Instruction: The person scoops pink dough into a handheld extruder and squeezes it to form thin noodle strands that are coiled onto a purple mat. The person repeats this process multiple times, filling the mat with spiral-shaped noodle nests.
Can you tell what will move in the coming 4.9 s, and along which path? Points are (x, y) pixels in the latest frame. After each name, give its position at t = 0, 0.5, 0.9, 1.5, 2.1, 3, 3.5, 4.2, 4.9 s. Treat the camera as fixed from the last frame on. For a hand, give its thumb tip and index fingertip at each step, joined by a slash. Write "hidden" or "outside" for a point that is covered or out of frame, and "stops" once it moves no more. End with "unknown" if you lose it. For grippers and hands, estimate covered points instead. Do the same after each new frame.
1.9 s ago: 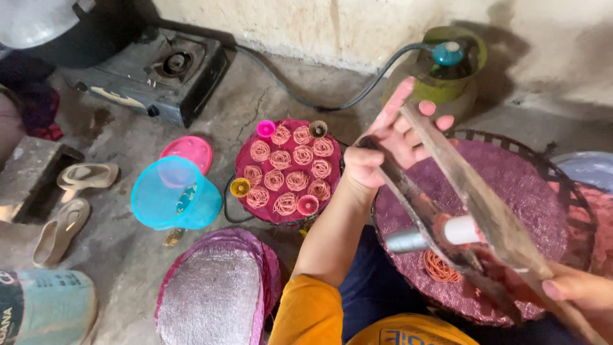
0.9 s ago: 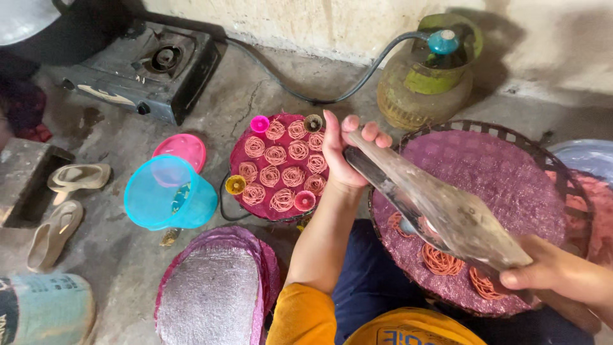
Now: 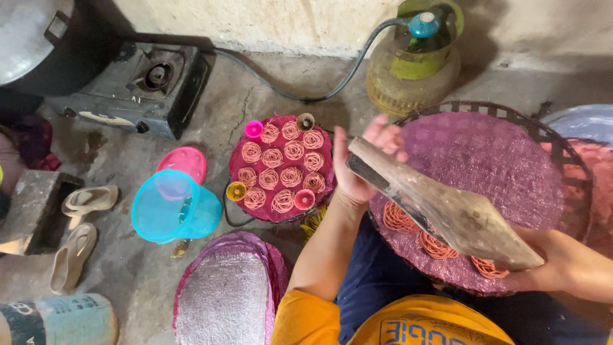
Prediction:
wooden extruder handle with white plunger: (455, 213) (453, 204) (486, 193) (579, 210) (566, 213) (567, 245) (558, 233) (560, 214) (515, 197)
dark extruder handle with metal barrel: (407, 206) (405, 192) (447, 188) (542, 215) (515, 197) (506, 214) (506, 199) (511, 198) (473, 188)
left hand: (337, 134)/(380, 129) (415, 193)/(423, 190) (409, 190)/(405, 173) (462, 79)/(519, 65) (442, 76)/(494, 59) (445, 99)/(500, 95) (543, 215)/(552, 220) (452, 99)/(504, 99) (401, 95)/(436, 89)
right hand: (505, 285)/(491, 251) (495, 270)/(484, 233) (516, 267)/(506, 236) (610, 269)/(587, 267) (590, 280)/(572, 253) (584, 318)/(576, 281) (593, 313)/(592, 274) (604, 277)/(573, 268) (550, 226)/(553, 251)

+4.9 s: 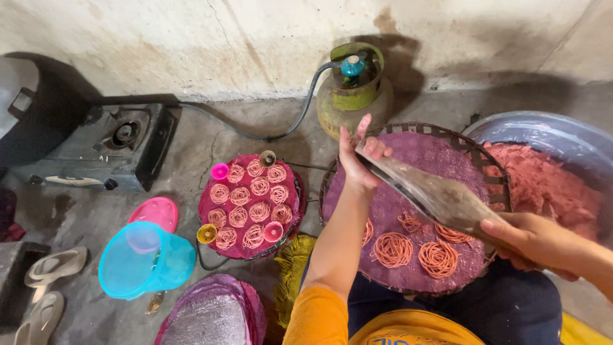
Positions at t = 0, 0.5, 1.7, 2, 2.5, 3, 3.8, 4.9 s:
wooden extruder handle with white plunger: (445, 199) (450, 202) (444, 212) (451, 200) (466, 189) (489, 184) outside (477, 187)
dark extruder handle with metal barrel: (412, 196) (412, 201) (407, 201) (415, 187) (431, 179) (526, 251) (498, 199) (377, 176)
dough-covered wooden spatula: (565, 226) (565, 226) (565, 226) (565, 226) (565, 226) (565, 226) (565, 226) outside
left hand: (337, 126)/(365, 117) (335, 127)/(362, 121) (423, 199)/(430, 210) (416, 191)/(422, 202) (421, 204)/(421, 166) (544, 240)/(551, 223) (517, 217)/(533, 199) (398, 192)/(392, 172)
right hand: (479, 220)/(489, 242) (492, 234)/(493, 235) (477, 245)/(477, 236) (481, 237)/(480, 227) (493, 228)/(479, 230) (501, 210)/(515, 172) outside outside

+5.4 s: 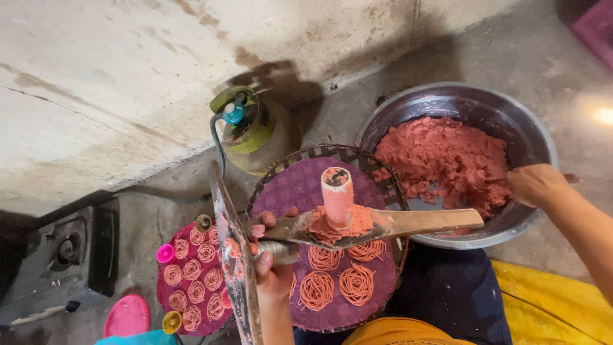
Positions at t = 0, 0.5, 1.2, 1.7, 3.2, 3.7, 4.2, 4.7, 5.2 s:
wooden extruder handle with white plunger: (343, 220) (406, 229) (466, 183) (469, 170) (460, 186) (462, 193) (468, 191) (449, 178) (458, 156)
dark extruder handle with metal barrel: (238, 254) (360, 202) (433, 166) (432, 156) (428, 168) (426, 163) (433, 167) (413, 144) (415, 136)
dough-covered wooden spatula: (522, 180) (550, 148) (519, 132) (524, 115) (528, 118) (506, 128) (498, 134) (543, 81) (493, 102)
scoop of pink dough: (484, 177) (486, 145) (436, 145) (432, 120) (423, 145) (420, 140) (428, 144) (407, 124) (415, 114)
left hand: (270, 254)/(258, 234) (380, 207)/(373, 191) (425, 171)/(421, 163) (423, 155)/(412, 149) (415, 176)/(411, 165) (426, 162)/(423, 155) (430, 163)/(428, 151) (421, 141)/(414, 134) (413, 127)/(402, 120)
right hand: (507, 182)/(514, 189) (555, 154)/(535, 148) (502, 162)/(480, 144) (574, 108)/(562, 96) (572, 118)/(565, 103) (548, 129)/(541, 116) (527, 142)/(525, 120) (572, 90)/(564, 73) (535, 134)/(546, 117)

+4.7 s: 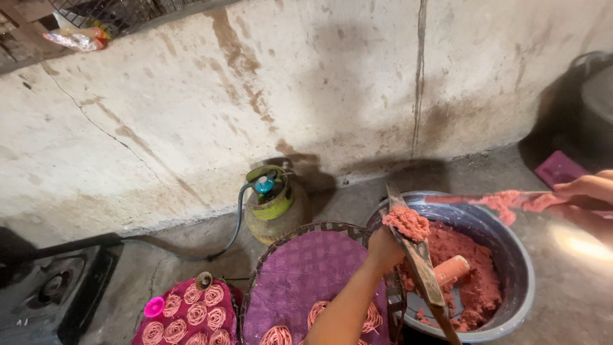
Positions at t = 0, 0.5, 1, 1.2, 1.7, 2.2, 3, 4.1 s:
wooden extruder handle with white plunger: (443, 275) (450, 256) (443, 266) (447, 274) (403, 264) (384, 260) (350, 281) (329, 274)
dark extruder handle with metal barrel: (412, 240) (414, 233) (408, 237) (411, 238) (326, 227) (318, 300) (314, 295) (306, 286)
dough-covered wooden spatula: (503, 200) (475, 214) (464, 232) (462, 239) hidden hidden (423, 286) hidden
scoop of pink dough: (407, 222) (414, 215) (414, 213) (418, 219) (326, 222) (319, 301) hidden hidden
left hand: (419, 237)/(413, 231) (412, 225)/(403, 218) (417, 234)/(410, 221) (421, 237)/(415, 225) (352, 240)/(353, 222) (322, 318)/(328, 281) (318, 318)/(309, 267) (223, 240)/(238, 245)
right hand: (522, 209)/(515, 197) (509, 244)/(517, 233) (492, 254)/(496, 243) (475, 258)/(489, 246) (476, 267)/(473, 245) (388, 292)/(383, 240) (392, 329)/(377, 312) (381, 301)/(384, 296)

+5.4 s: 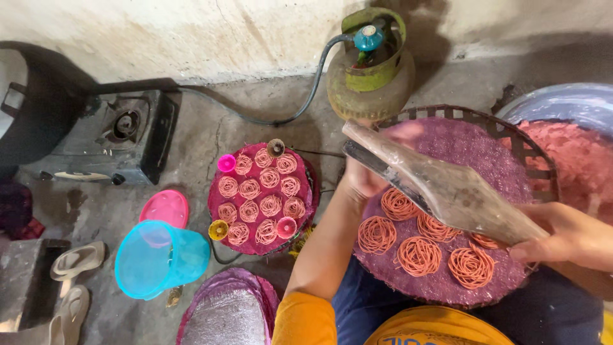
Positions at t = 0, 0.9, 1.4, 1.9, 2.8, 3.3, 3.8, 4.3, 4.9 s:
wooden extruder handle with white plunger: (455, 192) (464, 159) (396, 164) (392, 167) (369, 192) (389, 190) (402, 173) (403, 154) (404, 149)
dark extruder handle with metal barrel: (407, 187) (422, 152) (381, 181) (362, 173) (324, 191) (347, 185) (366, 168) (376, 165) (372, 151)
left hand: (368, 127)/(414, 138) (399, 187)/(398, 165) (265, 110)/(293, 78) (257, 121)/(276, 92) (221, 145)/(246, 118) (376, 188)/(380, 175) (366, 186)/(372, 188) (279, 88)/(321, 60) (296, 98)/(317, 78)
right hand: (516, 256)/(494, 225) (508, 223)/(497, 201) (442, 189)/(447, 200) (435, 197)/(441, 195) (411, 226)/(412, 211) (424, 227)/(424, 209) (435, 212)/(437, 196) (448, 177)/(442, 191) (443, 162)/(453, 177)

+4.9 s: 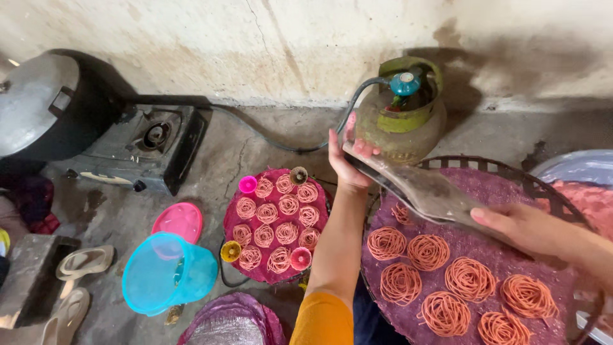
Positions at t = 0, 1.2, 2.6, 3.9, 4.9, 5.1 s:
wooden extruder handle with white plunger: (431, 195) (412, 199) (478, 171) outside outside outside
dark extruder handle with metal barrel: (397, 192) (368, 192) (443, 156) (602, 302) (459, 252) (478, 252)
left hand: (327, 131)/(350, 115) (295, 134)/(322, 117) (432, 198)/(431, 158) (589, 314)/(593, 289) (514, 275)/(496, 237) (532, 282)/(513, 243)
right hand: (472, 213)/(480, 229) (453, 226)/(455, 209) (513, 216)/(501, 216) outside outside outside

